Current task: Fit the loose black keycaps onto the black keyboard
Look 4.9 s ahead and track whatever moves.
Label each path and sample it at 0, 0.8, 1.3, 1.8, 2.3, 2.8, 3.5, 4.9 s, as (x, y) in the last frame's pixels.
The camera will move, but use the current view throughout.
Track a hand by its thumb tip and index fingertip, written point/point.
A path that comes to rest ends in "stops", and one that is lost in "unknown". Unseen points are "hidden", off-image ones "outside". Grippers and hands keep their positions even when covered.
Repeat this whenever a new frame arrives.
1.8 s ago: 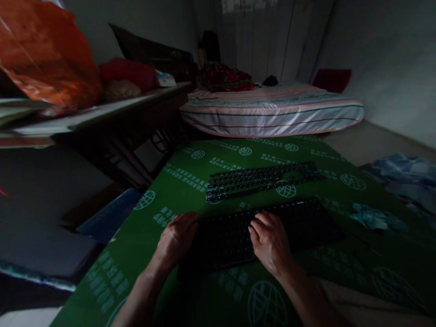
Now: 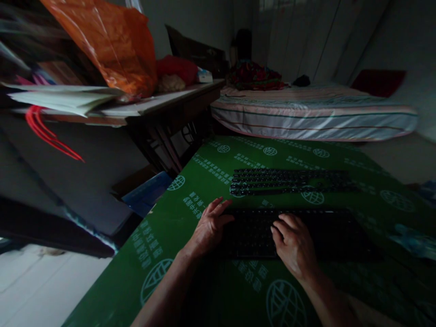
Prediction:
left hand: (222, 222)/(235, 221) (242, 218)/(236, 222) (247, 217)/(253, 214) (250, 224)/(258, 221) (252, 222)/(258, 221) (254, 218)/(256, 221) (252, 218)/(256, 218) (250, 220)/(257, 217)
right hand: (275, 226)/(272, 228) (275, 226)/(273, 231) (274, 227)/(272, 229) (276, 225)/(272, 221) (265, 234)/(270, 220) (263, 232)/(270, 219) stops

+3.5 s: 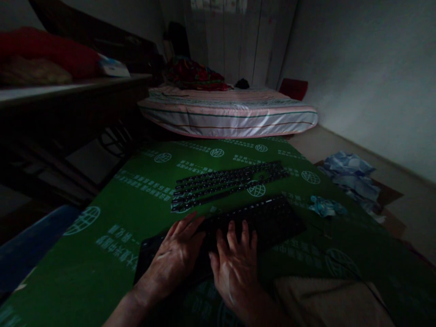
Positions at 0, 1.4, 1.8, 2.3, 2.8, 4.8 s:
left hand: (197, 241)/(204, 238) (196, 244)/(205, 236) (197, 243)/(202, 234) (154, 255)/(157, 237) unknown

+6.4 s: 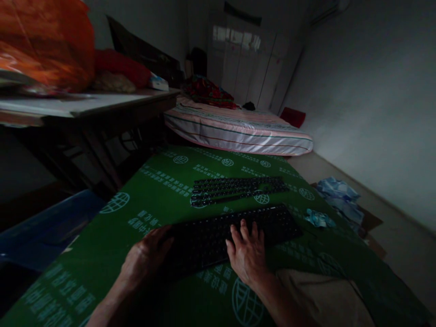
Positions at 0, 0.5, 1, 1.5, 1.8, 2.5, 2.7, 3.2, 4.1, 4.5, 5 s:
left hand: (171, 238)/(171, 228) (170, 239)/(172, 228) (170, 238)/(172, 229) (170, 239)/(171, 231) (170, 239)/(171, 231) (167, 245)/(172, 233) (166, 246)/(172, 233) (167, 252)/(171, 236) (138, 253)/(147, 255) (137, 254)/(145, 256) (146, 259)/(153, 261)
right hand: (228, 242)/(231, 226) (227, 243)/(231, 227) (227, 242)/(231, 226) (227, 243)/(230, 226) (227, 244)/(231, 228) (216, 210)/(214, 209) (203, 189)/(202, 191) (197, 187)/(194, 186) (188, 227)/(185, 226) (183, 242)/(179, 244) (178, 244)/(175, 245)

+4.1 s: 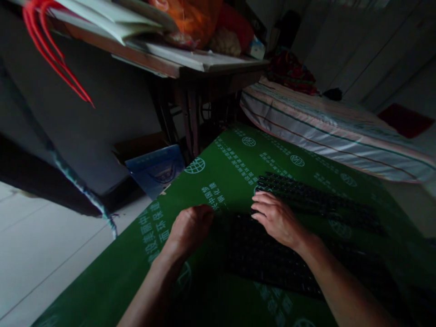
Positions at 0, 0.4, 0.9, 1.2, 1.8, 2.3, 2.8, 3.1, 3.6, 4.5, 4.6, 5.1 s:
left hand: (208, 215)/(212, 220) (207, 216)/(211, 220) (213, 225)/(216, 228) (218, 229)/(222, 231) (235, 232)/(236, 230) (237, 229)/(239, 231) (236, 230)/(239, 230) (237, 231)/(240, 230) (236, 231)/(239, 231) (238, 224)/(240, 230) stops
right hand: (254, 214)/(250, 212) (246, 227)/(243, 227) (242, 227)/(237, 225) (242, 228)/(235, 223) (243, 228)/(236, 224) (241, 231)/(234, 226) (244, 231)/(236, 227) (243, 232)/(236, 227) (243, 232)/(236, 227) (244, 230)/(241, 224) (243, 230)/(241, 223) (247, 232)/(241, 224)

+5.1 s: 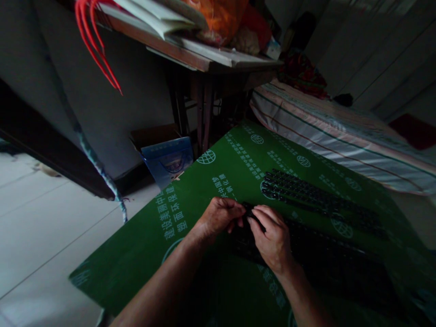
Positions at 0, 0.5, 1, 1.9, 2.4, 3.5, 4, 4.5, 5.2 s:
black keycap: (247, 210) (230, 202) (239, 206) (241, 207) (241, 208) hidden hidden (224, 199) (236, 202)
left hand: (247, 209)/(246, 216) (230, 201)/(231, 201) (237, 209)/(236, 203) (237, 211)/(238, 206) (237, 211)/(237, 207) (218, 192)/(218, 190) (221, 194)/(221, 192) (226, 196)/(225, 195) (235, 205)/(234, 203)

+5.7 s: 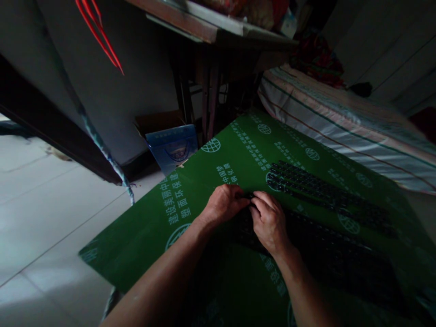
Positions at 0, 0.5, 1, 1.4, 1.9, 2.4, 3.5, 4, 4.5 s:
left hand: (246, 201)/(245, 204) (247, 202)/(245, 205) (246, 202)/(245, 205) (246, 202)/(245, 205) (247, 203)/(246, 205) (246, 203)/(247, 205) (246, 203)/(246, 204) (239, 205)/(243, 201) (225, 189)/(227, 188)

